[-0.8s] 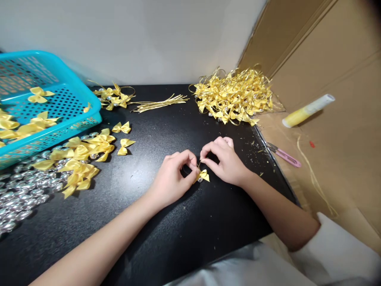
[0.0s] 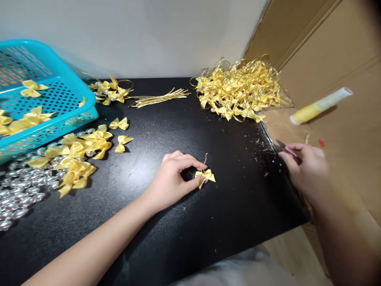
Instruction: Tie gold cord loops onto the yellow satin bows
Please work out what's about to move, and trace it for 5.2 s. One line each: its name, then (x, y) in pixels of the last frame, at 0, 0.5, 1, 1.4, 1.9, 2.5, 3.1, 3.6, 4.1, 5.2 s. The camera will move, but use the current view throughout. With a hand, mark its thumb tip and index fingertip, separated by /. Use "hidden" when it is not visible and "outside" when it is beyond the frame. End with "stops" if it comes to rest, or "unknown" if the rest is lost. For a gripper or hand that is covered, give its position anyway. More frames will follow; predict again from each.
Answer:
yellow satin bow: (206, 176) (203, 177) (203, 177) (203, 177) (203, 181) (208, 186) (208, 186) (208, 186) (198, 176) (199, 168)
pink thread snips: (289, 152) (219, 176) (217, 174) (218, 174) (232, 167) (278, 152) (298, 148) (297, 152) stops
short gold cord offcut: hidden hidden hidden hidden (208, 169) (265, 148) stops
left hand: (202, 177)/(206, 172) (204, 177)/(207, 171) (205, 177)/(206, 172) (205, 177)/(205, 172) (206, 185)/(209, 181) (190, 165)/(184, 159) (189, 164)/(182, 172) (193, 168)/(189, 175) (197, 175)/(194, 181) (198, 174)/(195, 180)
right hand: (277, 154)/(279, 152) (221, 179)/(222, 182) (218, 176)/(221, 180) (218, 175)/(220, 179) (212, 176)/(213, 178) (264, 153)/(269, 153) (289, 148)/(291, 145) (230, 174)/(235, 170) (203, 174)/(208, 180) (206, 170)/(211, 182)

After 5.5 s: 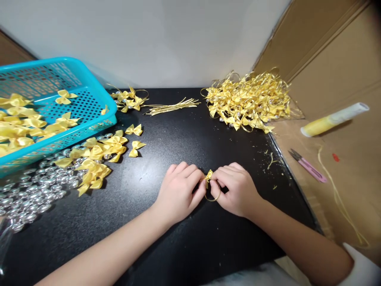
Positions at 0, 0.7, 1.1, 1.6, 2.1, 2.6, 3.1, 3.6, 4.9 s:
yellow satin bow: (209, 176) (212, 178) (210, 176) (212, 178) (210, 176) (207, 181) (208, 181) (214, 173) (249, 96)
left hand: (205, 180)/(201, 186) (205, 178)/(203, 188) (210, 184)/(202, 184) (207, 179)/(204, 190) (204, 175)/(198, 192) (202, 176)/(195, 193) (201, 174)/(197, 192) stops
right hand: (214, 180)/(216, 189) (218, 176)/(223, 189) (216, 176)/(219, 190) (217, 176)/(223, 189) (220, 176)/(221, 186) (212, 177)/(210, 178) (212, 178)/(212, 178) (220, 165)/(221, 168) (240, 96)/(239, 96)

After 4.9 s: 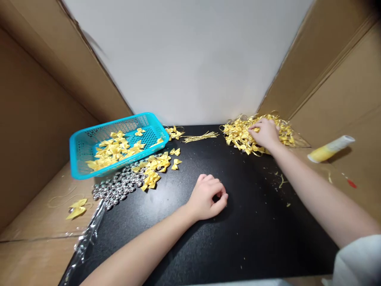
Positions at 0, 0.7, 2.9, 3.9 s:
yellow satin bow: (176, 164) (192, 166) (218, 196) (218, 196)
needle with yellow thread: (329, 196) (329, 196) (361, 170) outside
left hand: (225, 193)/(221, 197) (193, 175)/(192, 176) (192, 200)/(197, 199) outside
right hand: (249, 130)/(248, 129) (229, 176)/(224, 174) (352, 134)/(344, 140) outside

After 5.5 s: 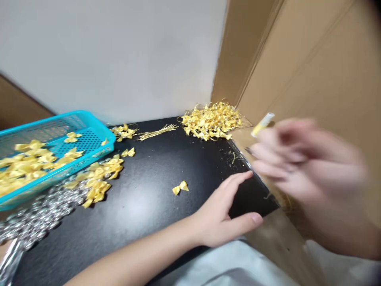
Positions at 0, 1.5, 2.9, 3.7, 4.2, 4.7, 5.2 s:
yellow satin bow: (180, 188) (183, 191) (180, 174) (178, 171) (180, 174) stops
left hand: (259, 214)/(258, 181) (184, 192)/(186, 190) (179, 178)/(177, 179) (181, 180)/(181, 169) stops

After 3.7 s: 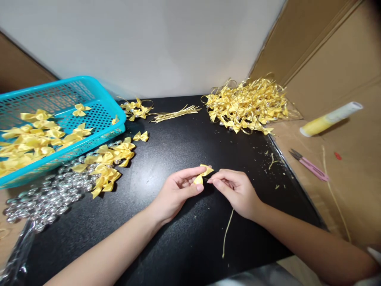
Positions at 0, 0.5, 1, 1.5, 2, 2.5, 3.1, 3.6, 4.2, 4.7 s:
yellow satin bow: (202, 175) (204, 178) (204, 180) (206, 182) (206, 182) (206, 182) (205, 181) (205, 179) (205, 181) (206, 183)
right hand: (212, 180)/(209, 188) (212, 182)/(205, 184) (212, 184)/(207, 190) (213, 185)/(211, 194) (213, 184)/(212, 193) (210, 184)/(210, 193) (210, 184)/(212, 195) stops

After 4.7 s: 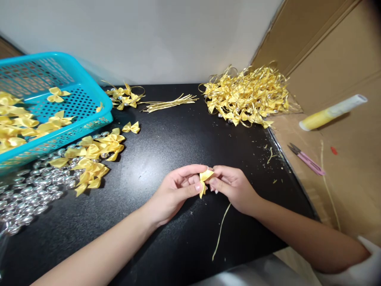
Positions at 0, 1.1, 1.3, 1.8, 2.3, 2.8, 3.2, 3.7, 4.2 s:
right hand: (207, 180)/(211, 189) (204, 182)/(208, 188) (204, 182)/(208, 188) (205, 182)/(207, 188) (205, 182)/(208, 188) (204, 183)/(208, 189) (204, 183)/(207, 191) (203, 184)/(208, 192) (211, 181)/(205, 178)

